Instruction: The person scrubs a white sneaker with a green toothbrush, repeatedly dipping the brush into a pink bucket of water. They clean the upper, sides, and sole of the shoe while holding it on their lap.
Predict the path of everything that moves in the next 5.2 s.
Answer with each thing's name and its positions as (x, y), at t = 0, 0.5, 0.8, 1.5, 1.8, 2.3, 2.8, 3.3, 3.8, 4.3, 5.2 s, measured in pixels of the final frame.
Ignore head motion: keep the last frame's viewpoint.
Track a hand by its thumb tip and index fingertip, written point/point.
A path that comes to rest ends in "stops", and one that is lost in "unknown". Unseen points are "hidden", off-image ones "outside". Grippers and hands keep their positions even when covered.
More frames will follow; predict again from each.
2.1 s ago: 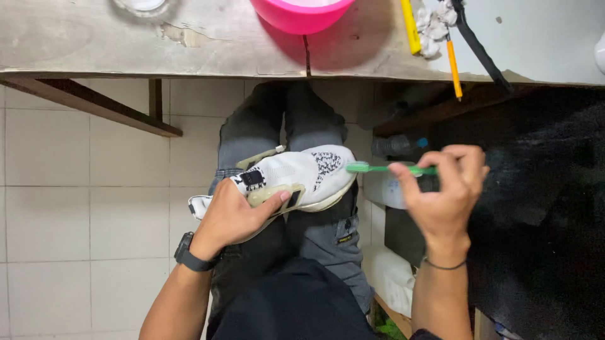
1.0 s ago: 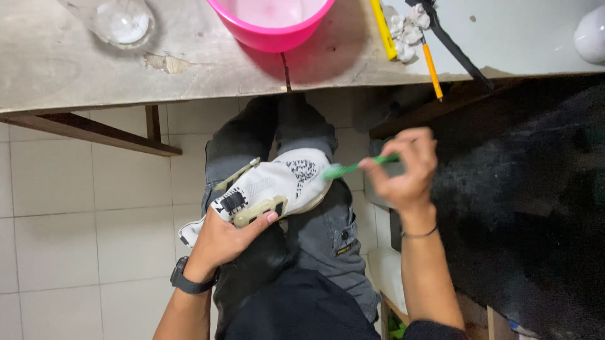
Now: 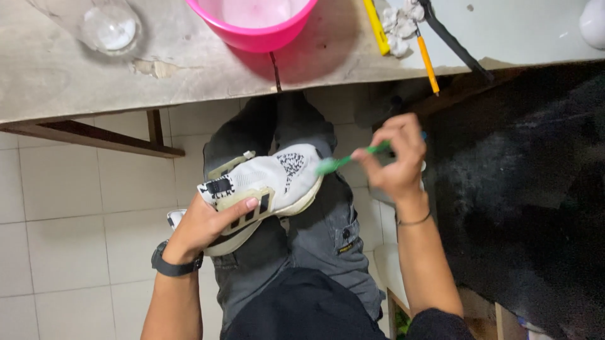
white sneaker with black stripes: (255, 193) (256, 190) (264, 189) (282, 186) stops
green toothbrush: (360, 155) (356, 157) (342, 173) (371, 159) (370, 163) (372, 162) (375, 164) (371, 167) (357, 167) (354, 162) (377, 141)
left hand: (261, 190)/(258, 169) (259, 187)/(259, 166) (273, 206)/(271, 174) (252, 216)/(269, 186) (253, 210)/(271, 180) (254, 211)/(270, 179) (252, 208)/(272, 178) (250, 209)/(273, 180) (250, 206)/(275, 181) (256, 208)/(272, 180) (259, 206)/(277, 182)
right hand: (352, 152)/(376, 149) (347, 153)/(371, 149) (336, 169)/(364, 166) (364, 155)/(388, 157) (360, 159)/(383, 166) (365, 159)/(389, 167) (368, 160)/(391, 166) (361, 163)/(385, 171) (347, 164)/(376, 168) (342, 161)/(370, 156) (369, 139)/(398, 142)

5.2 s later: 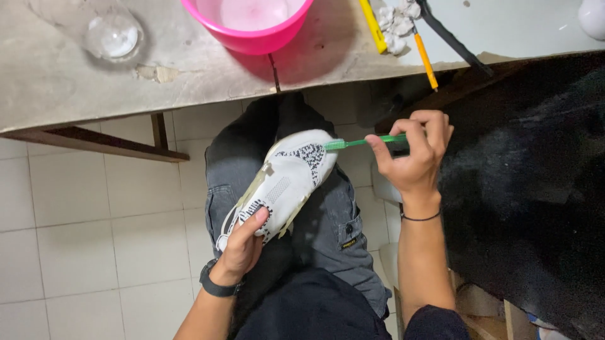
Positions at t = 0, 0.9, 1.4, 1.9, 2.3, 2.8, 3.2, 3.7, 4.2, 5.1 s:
white sneaker with black stripes: (281, 187) (279, 189) (265, 190) (255, 191) stops
green toothbrush: (375, 141) (351, 161) (344, 159) (342, 158) (361, 139) (358, 135) (345, 152) (344, 153) (340, 155) (353, 145)
left hand: (259, 207)/(278, 184) (258, 205)/(277, 185) (225, 184)/(260, 175) (209, 171)/(247, 170) (212, 168)/(251, 171) (216, 161)/(257, 170) (210, 164)/(250, 173) (215, 162)/(256, 169) stops
right hand: (367, 139)/(396, 141) (340, 158)/(369, 159) (337, 154)/(364, 154) (335, 154)/(358, 152) (355, 135)/(374, 137) (352, 131)/(371, 132) (337, 149)/(358, 146) (337, 151)/(358, 148) (331, 152)/(353, 149) (347, 142)/(364, 140)

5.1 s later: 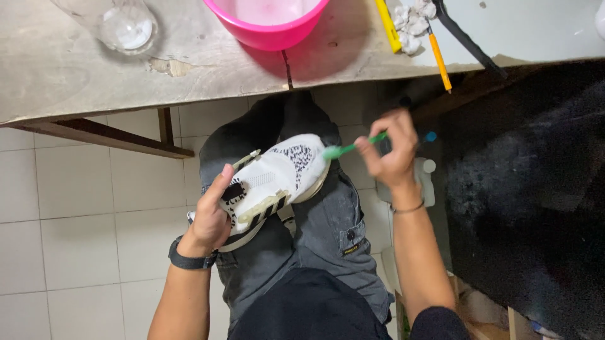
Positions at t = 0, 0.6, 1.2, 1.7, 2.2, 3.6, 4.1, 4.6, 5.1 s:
white sneaker with black stripes: (266, 188) (266, 188) (267, 188) (269, 188) (277, 189) (279, 190) (278, 190) (238, 208) (231, 212)
green toothbrush: (363, 144) (355, 151) (369, 137) (373, 136) (377, 144) (389, 156) (360, 180) (415, 148) outside
left hand: (224, 159)/(262, 165) (226, 158)/(263, 168) (228, 159)/(265, 168) (231, 162)/(266, 166) (261, 183)/(281, 174) (258, 185)/(276, 171) (261, 189)/(278, 173) (168, 182)/(226, 167) (187, 216)/(227, 192)
right hand: (357, 141)/(374, 139) (347, 148)/(366, 147) (364, 134)/(382, 134) (370, 132)/(390, 133) (367, 143)/(394, 140) (380, 155)/(410, 158) (349, 175)/(374, 180) (412, 142)/(440, 151) outside

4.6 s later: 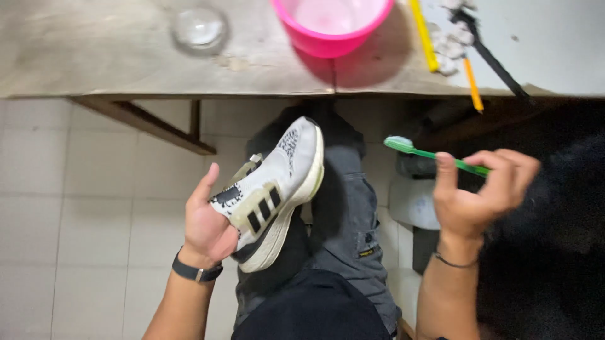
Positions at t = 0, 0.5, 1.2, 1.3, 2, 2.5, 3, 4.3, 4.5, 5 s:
white sneaker with black stripes: (274, 196) (262, 202) (295, 192) (296, 188) (302, 181) (304, 179) stops
green toothbrush: (446, 160) outside outside (410, 7) (397, 143) (366, 155) (330, 190) (336, 181) (339, 187) (336, 187)
left hand: (217, 164)/(269, 157) (224, 200)/(259, 184) (277, 192)/(295, 188) (282, 181)/(301, 173) (285, 174)/(302, 174) (286, 173)/(302, 173) (288, 170)/(303, 173) (281, 189)/(297, 174) (284, 196)/(297, 179) (286, 199)/(294, 181)
right hand: (444, 153)/(469, 166) outside outside outside (389, 134)/(423, 133) (362, 151)/(390, 145) (323, 190)/(348, 179) (337, 176)/(353, 187) (337, 184)/(353, 195) (334, 185)/(351, 196)

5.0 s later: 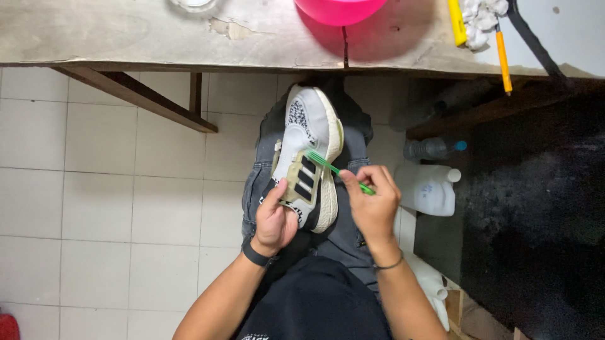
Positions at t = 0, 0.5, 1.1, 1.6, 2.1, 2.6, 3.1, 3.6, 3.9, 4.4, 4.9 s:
white sneaker with black stripes: (308, 161) (312, 159) (306, 175) (306, 172) stops
green toothbrush: (341, 173) (348, 175) (351, 188) (388, 146) (408, 135) (390, 151) (370, 159) (361, 162) (387, 154) stops
left hand: (287, 184)/(296, 164) (290, 183)/(305, 171) (286, 168)/(302, 173) (288, 166)/(305, 170) (290, 168)/(307, 170) (289, 171)/(307, 171) (283, 177)/(297, 176) (289, 181)/(304, 180) (293, 183)/(307, 181) (298, 182)/(308, 181) (301, 181)/(302, 190)
right hand: (339, 171)/(357, 183) (346, 171)/(363, 184) (344, 185)/(372, 178) (378, 145)/(408, 142) (399, 130)/(422, 134) (381, 144)/(402, 152) (363, 154)/(387, 161) (354, 154)/(378, 163) (380, 146)/(404, 157) (379, 148)/(403, 156) (381, 148)/(411, 158)

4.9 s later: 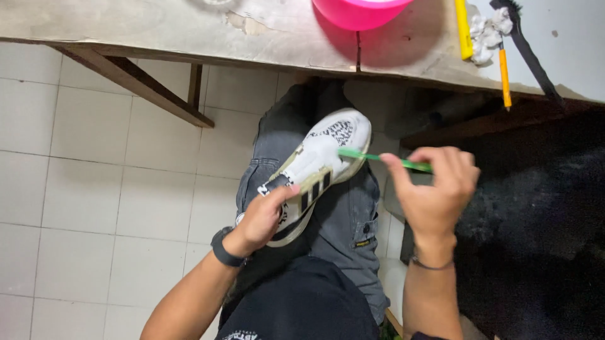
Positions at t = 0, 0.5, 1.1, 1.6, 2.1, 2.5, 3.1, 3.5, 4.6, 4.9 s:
white sneaker with black stripes: (312, 174) (306, 167) (305, 166) (305, 158) (309, 157) stops
green toothbrush: (393, 161) outside outside (392, 138) (356, 176) (381, 168) (365, 184) (375, 184) (363, 183) (361, 188)
left hand: (305, 184)/(304, 193) (308, 187)/(311, 162) (311, 197)/(306, 157) (307, 174)/(310, 150) (305, 167)/(313, 152) (307, 174)/(313, 157) (319, 176)/(318, 156) (324, 177)/(313, 170) (322, 183)/(317, 162) (318, 174)/(315, 159)
right hand: (385, 155)/(414, 165) outside outside (382, 133)/(421, 139) (351, 171)/(370, 178) (376, 162)/(395, 170) (361, 177)/(380, 186) (368, 178)/(390, 188) (355, 178)/(376, 187) (355, 184)/(379, 192)

